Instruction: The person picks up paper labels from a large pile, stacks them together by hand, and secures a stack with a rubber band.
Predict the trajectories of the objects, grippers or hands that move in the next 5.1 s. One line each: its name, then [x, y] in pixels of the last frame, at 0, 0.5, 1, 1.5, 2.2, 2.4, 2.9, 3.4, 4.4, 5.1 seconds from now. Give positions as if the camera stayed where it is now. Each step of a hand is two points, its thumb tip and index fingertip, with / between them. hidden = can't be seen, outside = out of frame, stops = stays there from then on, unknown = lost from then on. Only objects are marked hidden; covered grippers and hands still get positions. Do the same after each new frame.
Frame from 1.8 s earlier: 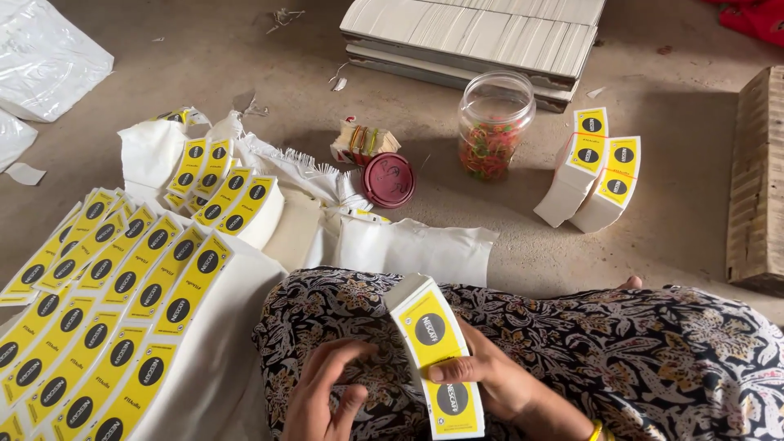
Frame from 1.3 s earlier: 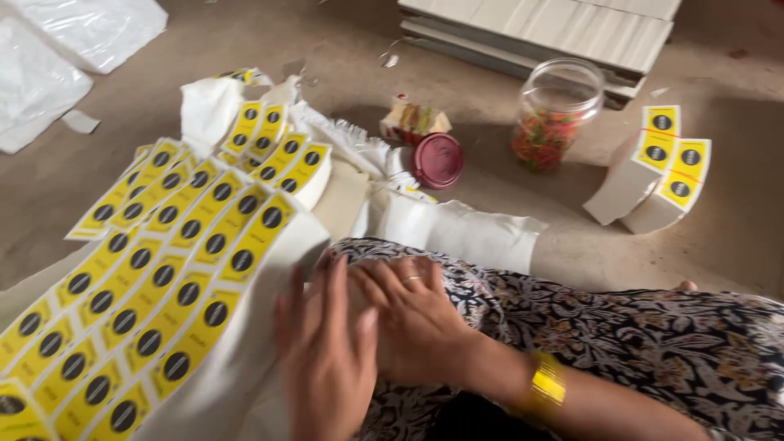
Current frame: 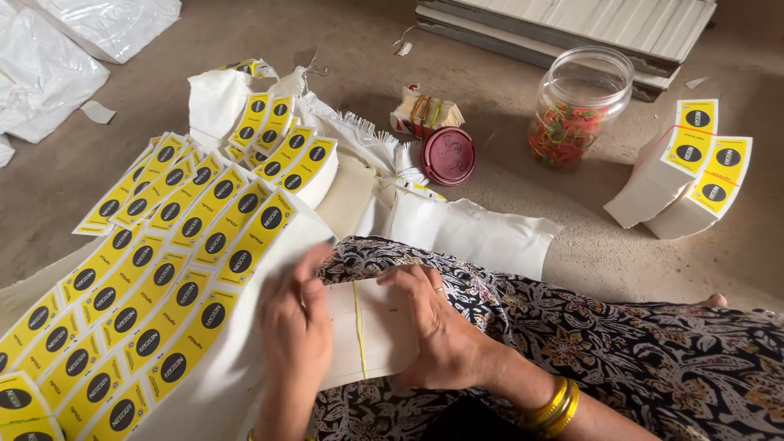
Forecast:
thick label stack with yellow-green rubber band: [365, 331] [384, 327] [386, 327] [365, 337] [382, 324] [379, 327] [376, 326] [373, 325] [366, 322] [349, 314]
left hand: [320, 273]/[326, 251] [384, 306]/[350, 259] [375, 295]/[349, 256] [282, 313]/[275, 290] [325, 400]/[314, 392] [325, 397]/[316, 389] [321, 396]/[313, 399] [324, 397]/[311, 400] [324, 399]/[317, 385] [316, 382]/[291, 359]
right hand: [395, 380]/[382, 277] [447, 286]/[443, 213] [455, 288]/[420, 242] [447, 293]/[425, 247] [466, 353]/[458, 332] [462, 367]/[458, 349] [450, 378]/[450, 366] [445, 378]/[444, 366] [408, 357]/[413, 279] [383, 374]/[402, 269]

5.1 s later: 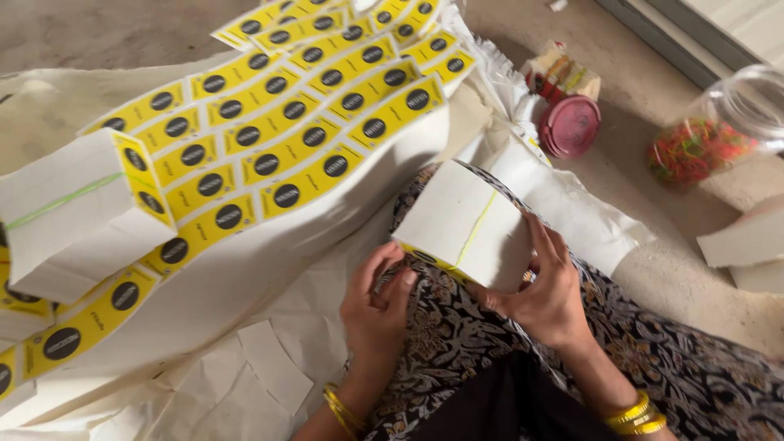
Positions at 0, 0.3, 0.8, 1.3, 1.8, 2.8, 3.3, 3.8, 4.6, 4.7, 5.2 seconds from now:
thick label stack with yellow-green rubber band: [466, 228] [460, 228] [460, 227] [458, 230] [453, 231] [454, 235] [450, 236] [449, 239] [486, 257] [489, 259] [492, 271]
left hand: [410, 274]/[391, 244] [415, 266]/[392, 241] [410, 260]/[391, 241] [408, 259]/[392, 237] [428, 277]/[406, 267] [385, 248]/[384, 253] [353, 257]/[378, 221] [331, 259]/[361, 219] [435, 188]/[464, 156] [446, 188]/[464, 155] [443, 309]/[539, 225]
right hand: [472, 296]/[532, 210] [464, 290]/[529, 210] [459, 287]/[522, 205] [457, 290]/[523, 208] [454, 292]/[520, 207] [470, 280]/[523, 207] [466, 284]/[520, 206] [464, 291]/[521, 214] [576, 265]/[564, 209] [572, 265]/[563, 211] [545, 276]/[547, 235]

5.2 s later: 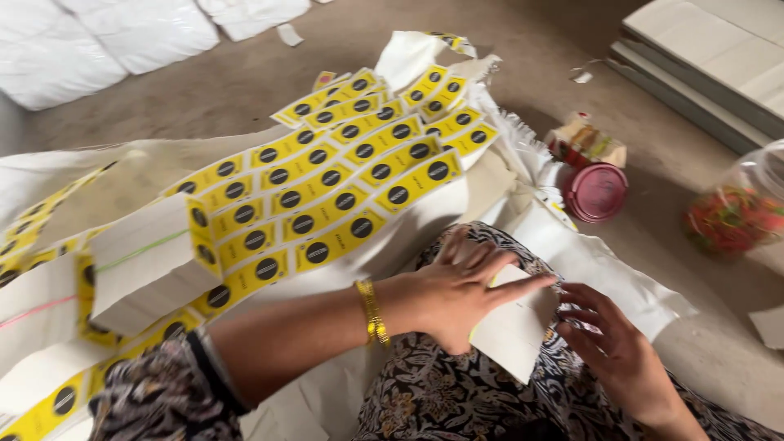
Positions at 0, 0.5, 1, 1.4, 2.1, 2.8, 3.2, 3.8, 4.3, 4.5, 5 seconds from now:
thick label stack with yellow-green rubber band: [505, 321] [490, 295] [78, 220] [79, 250] hidden hidden hidden hidden hidden hidden hidden
thin bunch of yellow Nescafe labels: [435, 92] [435, 92] [435, 92] [435, 92] [435, 92] [435, 92] [435, 92] [437, 95] [426, 57] [457, 32] [730, 255]
left hand: [458, 355]/[549, 278] [453, 342]/[526, 255] [77, 274]/[71, 134] [65, 294]/[53, 178] [279, 227]/[282, 169] [607, 158]/[607, 151] [605, 220]/[595, 222] [569, 218]/[565, 222] [585, 195]/[584, 199] [589, 190]/[590, 195] [692, 212]/[718, 245]
right hand: [564, 331]/[566, 289] [584, 331]/[586, 292] [581, 333]/[581, 295] [576, 329]/[579, 297] [567, 346]/[573, 304] [634, 288]/[629, 272] [517, 97]/[521, 99] [453, 90]/[483, 93] [445, 43]/[468, 44] [495, 34]/[512, 38] [774, 264]/[772, 258]

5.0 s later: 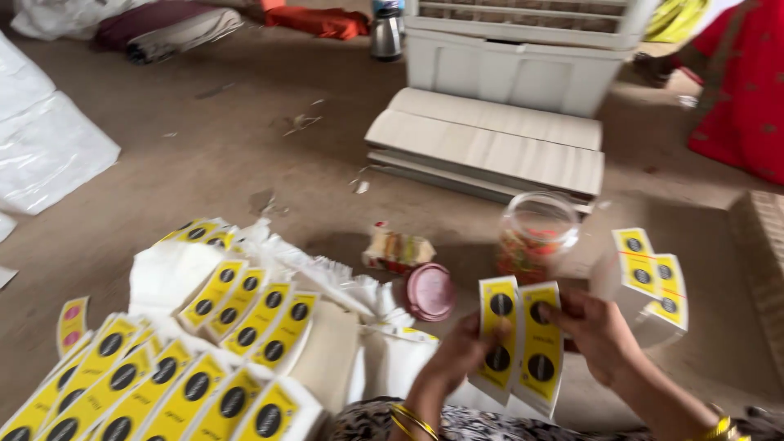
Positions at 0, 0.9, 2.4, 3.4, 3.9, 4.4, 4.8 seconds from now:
thin bunch of yellow Nescafe labels: [519, 341] [542, 345] [514, 350] outside outside outside outside
left hand: [476, 303]/[507, 312] [515, 333]/[518, 333] [483, 328]/[464, 302] unknown
right hand: [544, 309]/[540, 299] [547, 322]/[545, 321] [502, 346]/[493, 338] outside outside outside outside

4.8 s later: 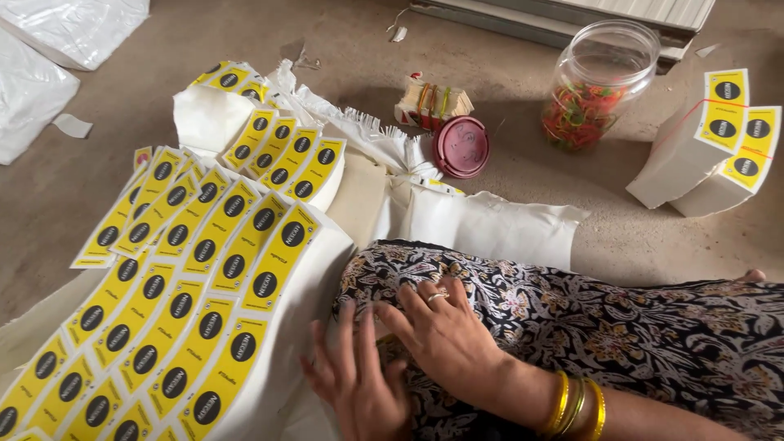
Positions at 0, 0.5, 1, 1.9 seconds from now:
thin bunch of yellow Nescafe labels: [382, 331] [402, 320] [389, 334] [371, 338]
left hand: [391, 355]/[348, 316] [403, 349]/[359, 310] [400, 363]/[352, 319] [337, 358]/[319, 334]
right hand: [414, 332]/[384, 298] [471, 251]/[398, 260] [412, 347]/[391, 311] [419, 333]/[399, 310]

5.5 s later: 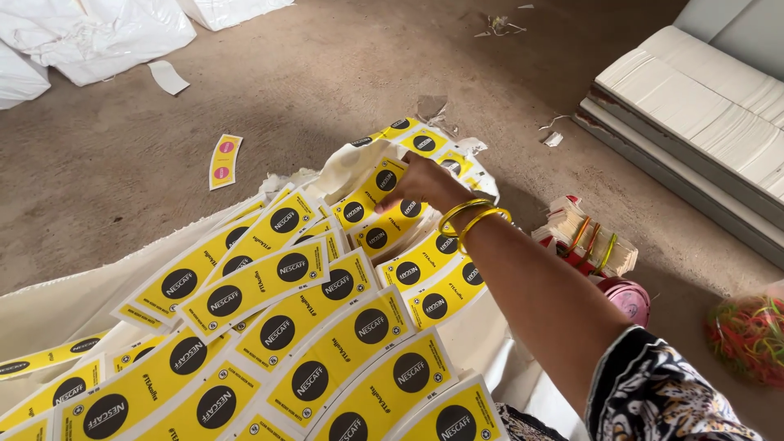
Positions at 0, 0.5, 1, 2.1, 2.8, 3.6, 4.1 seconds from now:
thicker bunch of yellow Nescafe labels: [385, 206] [530, 202] outside outside outside outside outside
right hand: [382, 214]/[392, 177] [508, 176]/[496, 169] outside outside outside outside outside

